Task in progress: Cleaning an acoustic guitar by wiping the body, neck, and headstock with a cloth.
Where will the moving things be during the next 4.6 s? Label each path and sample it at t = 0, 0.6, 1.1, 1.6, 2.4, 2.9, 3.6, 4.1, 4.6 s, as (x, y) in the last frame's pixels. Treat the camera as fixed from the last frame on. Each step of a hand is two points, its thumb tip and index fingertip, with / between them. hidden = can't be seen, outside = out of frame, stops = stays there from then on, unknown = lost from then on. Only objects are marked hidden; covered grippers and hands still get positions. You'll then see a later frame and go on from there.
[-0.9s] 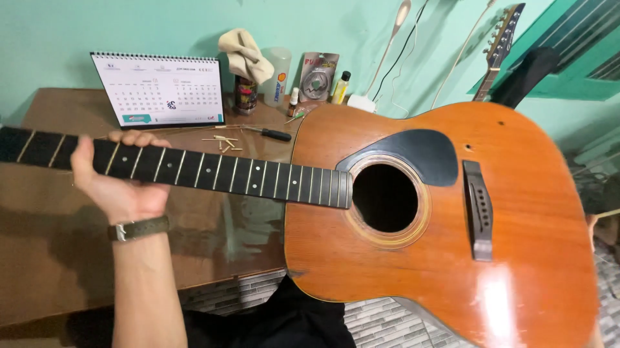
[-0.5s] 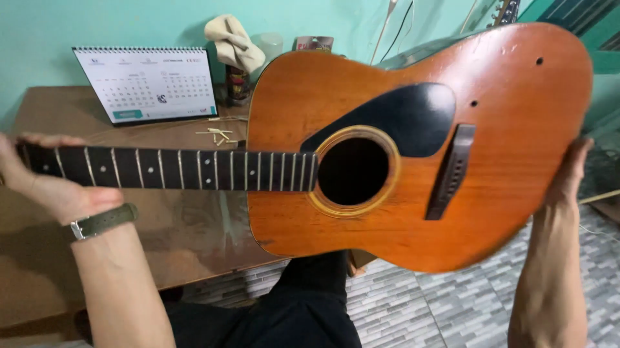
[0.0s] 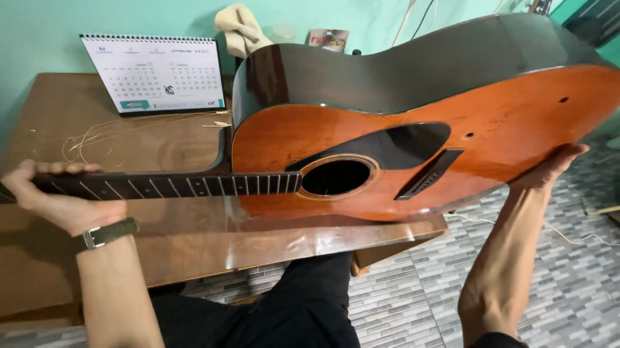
orange acoustic guitar: (301, 182) (306, 195) (311, 194) (318, 199) (319, 187) (321, 200) (320, 197) (318, 199) (319, 202)
light blue cloth: hidden hidden (593, 75) (332, 104) (243, 162) (215, 184) (293, 85) (263, 107) (509, 74)
left hand: (28, 165)/(46, 177) (58, 165)/(72, 179) (60, 174)/(78, 183) (65, 182)/(80, 195) (70, 176)/(77, 190) (65, 179)/(69, 193) (72, 192)/(74, 202) (59, 195)/(70, 206) (61, 198)/(82, 212)
right hand: (579, 153)/(552, 102) (579, 132)/(531, 115) (587, 74)/(567, 123) (309, 133)/(366, 175) (248, 246)/(262, 172) (244, 241)/(231, 181) (298, 105)/(297, 98) (261, 123)/(267, 84) (510, 102)/(507, 96)

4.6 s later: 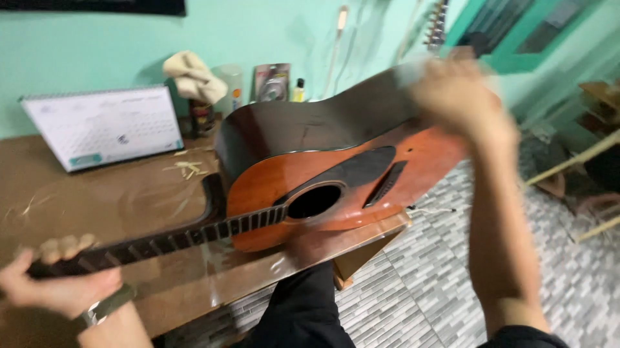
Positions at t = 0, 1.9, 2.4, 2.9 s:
orange acoustic guitar: (287, 213) (285, 178) (272, 180) (280, 164)
light blue cloth: (413, 77) (412, 143) hidden hidden
left hand: (20, 254)/(45, 266) (93, 200)/(106, 205) (100, 205)/(109, 204) (170, 315)/(174, 318)
right hand: (418, 98)/(416, 94) (393, 129)/(406, 142) unknown

